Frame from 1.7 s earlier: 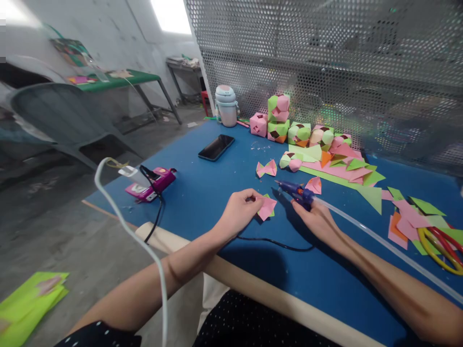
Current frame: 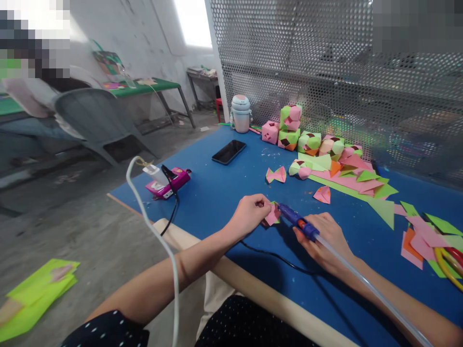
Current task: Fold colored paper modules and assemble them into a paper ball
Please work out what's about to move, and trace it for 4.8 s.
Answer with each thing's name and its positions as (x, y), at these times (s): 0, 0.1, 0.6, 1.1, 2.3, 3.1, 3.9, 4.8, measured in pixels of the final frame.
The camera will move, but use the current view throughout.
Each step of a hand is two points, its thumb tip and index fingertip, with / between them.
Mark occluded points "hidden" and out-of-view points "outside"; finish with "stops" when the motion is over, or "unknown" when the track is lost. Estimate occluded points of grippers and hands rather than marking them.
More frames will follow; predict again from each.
blue hot glue gun: (299, 223) (299, 223) (301, 221) (302, 221) (308, 204) stops
pink and green paper module: (273, 215) (273, 215) (273, 215) (274, 214) (308, 242) (309, 245) (310, 251) (297, 228)
left hand: (270, 209)/(271, 212) (270, 208)/(271, 212) (270, 208)/(272, 211) (271, 206)/(272, 211) (308, 230)/(307, 232) (308, 232)/(308, 236) (312, 236)/(314, 239) (294, 224)/(287, 227)
right hand: (298, 230)/(302, 234) (298, 231)/(303, 235) (298, 230)/(304, 235) (301, 229)/(306, 235) (318, 238)/(317, 237) (315, 238)/(313, 237) (315, 238)/(314, 248) (327, 226)/(324, 230)

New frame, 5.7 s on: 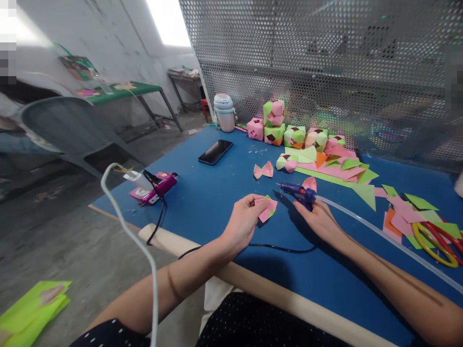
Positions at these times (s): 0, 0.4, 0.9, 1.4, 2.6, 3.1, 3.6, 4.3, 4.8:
blue hot glue gun: (299, 194) (303, 216) (297, 221) (302, 218) (295, 193) stops
pink and green paper module: (268, 209) (269, 210) (271, 214) (275, 211) (288, 219) (299, 230) (300, 232) (301, 236) (298, 245)
left hand: (272, 201)/(269, 200) (271, 205)/(269, 205) (272, 207)/(271, 208) (276, 204)/(274, 205) (292, 212)/(285, 213) (300, 220)/(297, 221) (298, 222)/(298, 224) (301, 222)/(301, 225) (294, 234)/(298, 238)
right hand: (298, 203)/(294, 195) (300, 226)/(303, 225) (299, 230)/(301, 229) (303, 227)/(305, 227) (314, 213)/(312, 211) (304, 221)/(304, 222) (307, 221)/(304, 228) (307, 221)/(306, 233) (304, 234)/(303, 240)

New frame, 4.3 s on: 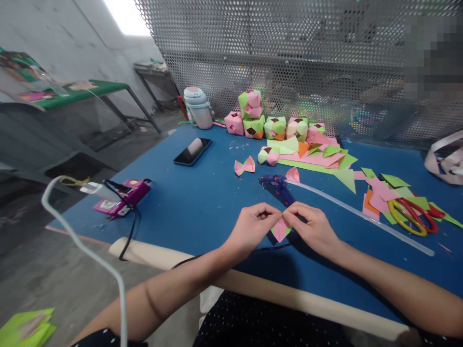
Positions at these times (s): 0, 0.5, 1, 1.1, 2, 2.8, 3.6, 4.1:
blue hot glue gun: (276, 185) (276, 185) (276, 185) (276, 185) (256, 174) (216, 148) stops
pink and green paper module: (281, 229) (279, 238) (313, 194) (318, 180) (313, 183) stops
left hand: (282, 215)/(282, 218) (276, 228)/(280, 231) (287, 237)/(290, 218) (285, 247)/(290, 232) (223, 225)/(232, 225) (192, 193)/(199, 192) (227, 187)/(231, 183) (243, 164)/(244, 157)
right hand: (287, 213)/(287, 225) (286, 226)/(285, 232) (319, 188)/(318, 194) (328, 177)/(325, 182) (259, 189)/(268, 193) (209, 157)/(213, 157) (219, 144)/(222, 147) (302, 165)/(297, 165)

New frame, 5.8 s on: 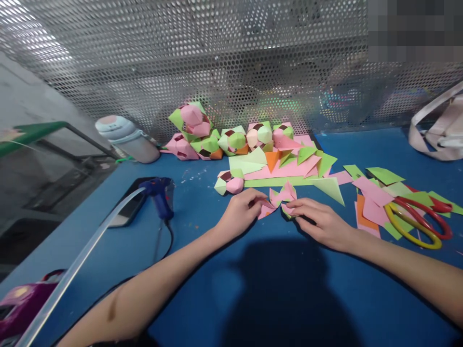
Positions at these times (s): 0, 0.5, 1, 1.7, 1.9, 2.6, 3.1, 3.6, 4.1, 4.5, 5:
pink and green paper module: (288, 209) (291, 215) (295, 226) (303, 226) (300, 226) (284, 230) (282, 229) (283, 226) (281, 227) (280, 228) (276, 231)
pink and orange paper module: (265, 209) (266, 208) (272, 212) (261, 224) (261, 224) (262, 226) (265, 227) (267, 225) (267, 226) (266, 228) (263, 233)
left hand: (259, 202)/(270, 201) (266, 205)/(266, 202) (262, 215)/(265, 217) (262, 234)/(265, 214) (261, 231)/(266, 218) (264, 234)/(267, 217) (267, 237)/(269, 219) (263, 231)/(271, 214) (264, 236)/(273, 221) (265, 238)/(276, 222) (270, 244)/(276, 220)
right hand: (299, 219)/(287, 217) (297, 214)/(293, 215) (295, 222)/(293, 226) (306, 242)/(303, 226) (304, 239)/(300, 226) (296, 241)/(283, 226) (293, 239)/(280, 226) (294, 238)/(282, 223) (296, 238)/(281, 226) (294, 240)/(279, 226) (290, 243)/(276, 226)

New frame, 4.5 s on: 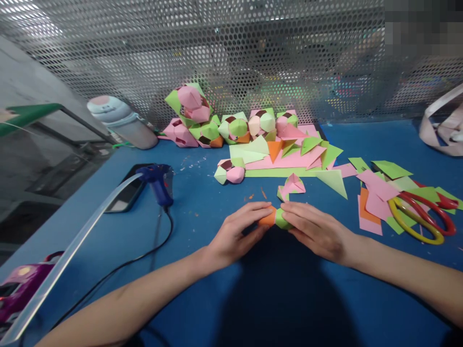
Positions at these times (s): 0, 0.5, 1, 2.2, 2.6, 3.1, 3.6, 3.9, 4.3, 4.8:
pink and green paper module: (282, 219) (278, 222) (284, 226) (281, 226) (281, 226) (281, 226) (281, 226) (281, 226) (284, 224) (266, 207)
pink and orange paper module: (268, 219) (264, 223) (270, 221) (265, 227) (265, 227) (265, 227) (265, 227) (265, 227) (271, 218) (262, 195)
joined pair of pink-green paper modules: (291, 187) (291, 187) (289, 188) (275, 200) (265, 212) (266, 213) (271, 214) (288, 188) (293, 191) (293, 197)
left hand: (265, 228)/(277, 212) (270, 234)/(277, 211) (279, 247)/(291, 226) (264, 204)/(262, 191) (260, 198)/(259, 194) (260, 200)/(258, 198) (263, 205)/(261, 198) (263, 207)/(266, 197) (284, 238)/(289, 220) (258, 215)/(273, 211)
right hand: (295, 231)/(280, 217) (291, 234)/(277, 217) (301, 187)/(291, 174) (285, 209)/(281, 195) (274, 232)/(267, 191) (273, 233)/(263, 193) (278, 230)/(268, 194) (292, 199)/(285, 174) (296, 200)/(291, 179) (297, 209)/(290, 185)

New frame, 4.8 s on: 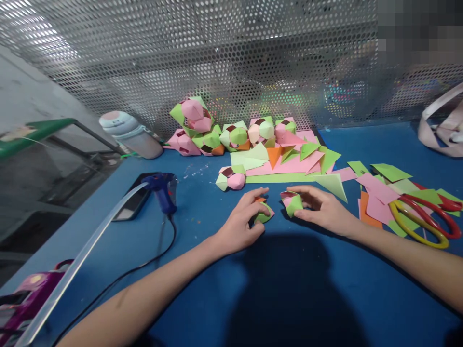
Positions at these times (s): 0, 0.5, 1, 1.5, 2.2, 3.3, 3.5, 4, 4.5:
pink and green paper module: (263, 213) (262, 210) (264, 214) (266, 219) (265, 217) (271, 217) (271, 217) (274, 219) (272, 226)
pink and orange paper module: (260, 201) (261, 198) (266, 197) (268, 200) (268, 200) (271, 201) (271, 201) (274, 205) (271, 207)
joined pair of pink-green paper modules: (292, 202) (291, 204) (290, 210) (289, 212) (289, 213) (289, 212) (290, 212) (290, 214) (291, 216)
left hand: (258, 220)/(273, 216) (264, 217)/(265, 201) (257, 225)/(261, 206) (258, 230)/(264, 210) (259, 225)/(264, 206) (265, 227)/(266, 208) (265, 226)/(266, 208) (269, 230)/(269, 210) (265, 238)/(267, 215)
right hand: (295, 214)/(289, 191) (295, 220)/(289, 194) (294, 230)/(288, 199) (295, 231)/(288, 201) (294, 229)/(284, 199) (291, 227)/(284, 200) (291, 226)/(283, 199) (291, 230)/(283, 200) (295, 238)/(287, 203)

